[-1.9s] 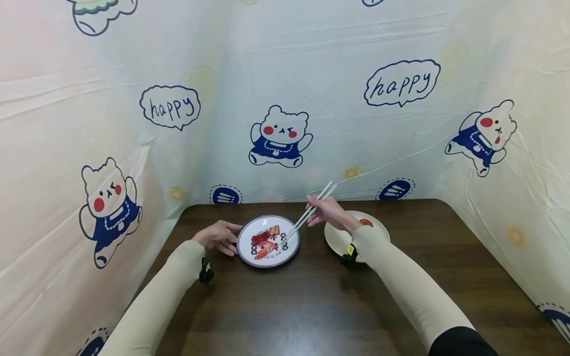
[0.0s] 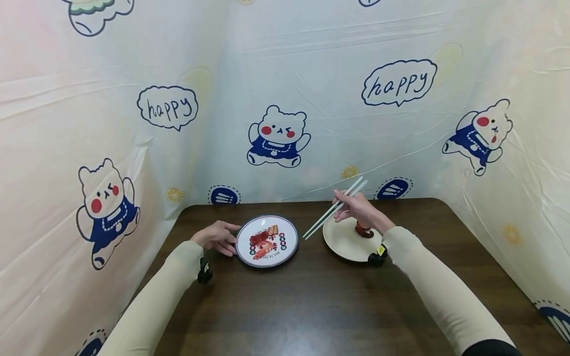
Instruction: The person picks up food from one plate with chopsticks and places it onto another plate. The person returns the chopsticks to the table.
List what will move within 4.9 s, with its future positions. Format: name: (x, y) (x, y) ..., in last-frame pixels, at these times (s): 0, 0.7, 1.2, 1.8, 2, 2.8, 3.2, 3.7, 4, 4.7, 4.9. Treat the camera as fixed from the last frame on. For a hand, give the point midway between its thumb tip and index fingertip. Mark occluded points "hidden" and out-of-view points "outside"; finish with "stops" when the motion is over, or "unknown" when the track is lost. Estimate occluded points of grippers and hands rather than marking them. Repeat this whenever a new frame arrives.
pair of pale chopsticks: (335, 209) (345, 207) (353, 209) (362, 210) (367, 210) (383, 211) (393, 211) (397, 214) (402, 214) stops
right hand: (326, 198) (336, 198) (344, 199) (354, 199) (357, 200) (375, 201) (384, 202) (391, 204) stops

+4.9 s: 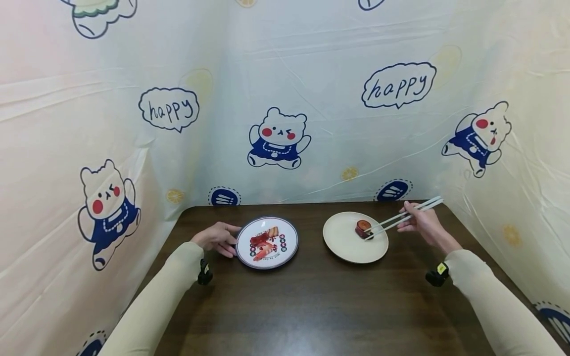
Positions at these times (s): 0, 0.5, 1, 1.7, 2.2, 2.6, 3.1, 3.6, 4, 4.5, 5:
pair of pale chopsticks: (403, 217) (396, 215) (395, 216) (396, 218) (394, 218) (394, 217) (392, 212) (390, 206) (387, 201) (385, 199) (382, 198)
dark red curved food piece: (364, 233) (360, 235) (357, 237) (357, 237) (357, 236) (358, 236) (357, 230) (354, 227) (353, 225) stops
right hand: (395, 208) (386, 207) (384, 209) (385, 210) (384, 209) (385, 208) (385, 203) (382, 198) (379, 194) (376, 192) (372, 191)

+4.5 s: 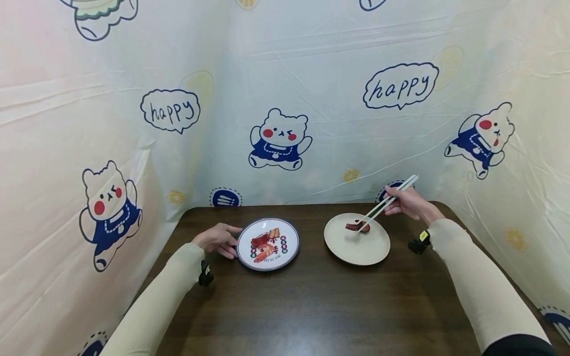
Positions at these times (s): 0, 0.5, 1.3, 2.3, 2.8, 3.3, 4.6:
pair of pale chopsticks: (387, 201) (384, 200) (375, 198) (362, 199) (358, 200) (352, 201) (334, 204)
dark red curved food piece: (354, 226) (351, 226) (342, 224) (331, 225) (328, 226) (322, 226) (305, 230)
right hand: (378, 193) (374, 192) (364, 190) (353, 191) (349, 192) (344, 193) (326, 194)

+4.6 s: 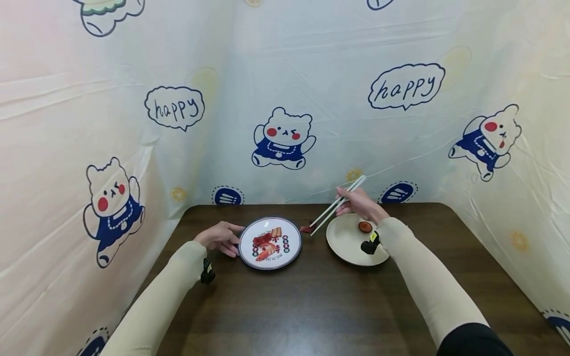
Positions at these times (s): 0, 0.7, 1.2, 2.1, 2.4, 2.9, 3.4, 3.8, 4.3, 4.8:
pair of pale chopsticks: (338, 204) (328, 205) (321, 206) (313, 211) (311, 212) (309, 211) (308, 211) (308, 212) (309, 213) (312, 212)
dark red curved food piece: (307, 229) (298, 232) (293, 234) (283, 238) stops
right hand: (329, 194) (320, 196) (313, 198) (302, 203) (300, 203) (297, 204) (296, 204) (296, 204) (297, 205) (301, 204)

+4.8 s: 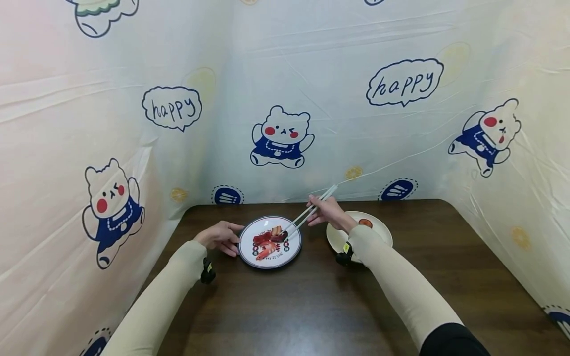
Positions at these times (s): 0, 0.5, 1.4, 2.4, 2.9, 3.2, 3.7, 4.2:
pair of pale chopsticks: (312, 211) (315, 209) (325, 206) (334, 207) (339, 206) (341, 207) (347, 206) (354, 206)
right hand: (300, 202) (304, 201) (315, 198) (325, 198) (331, 198) (333, 198) (340, 198) (347, 198)

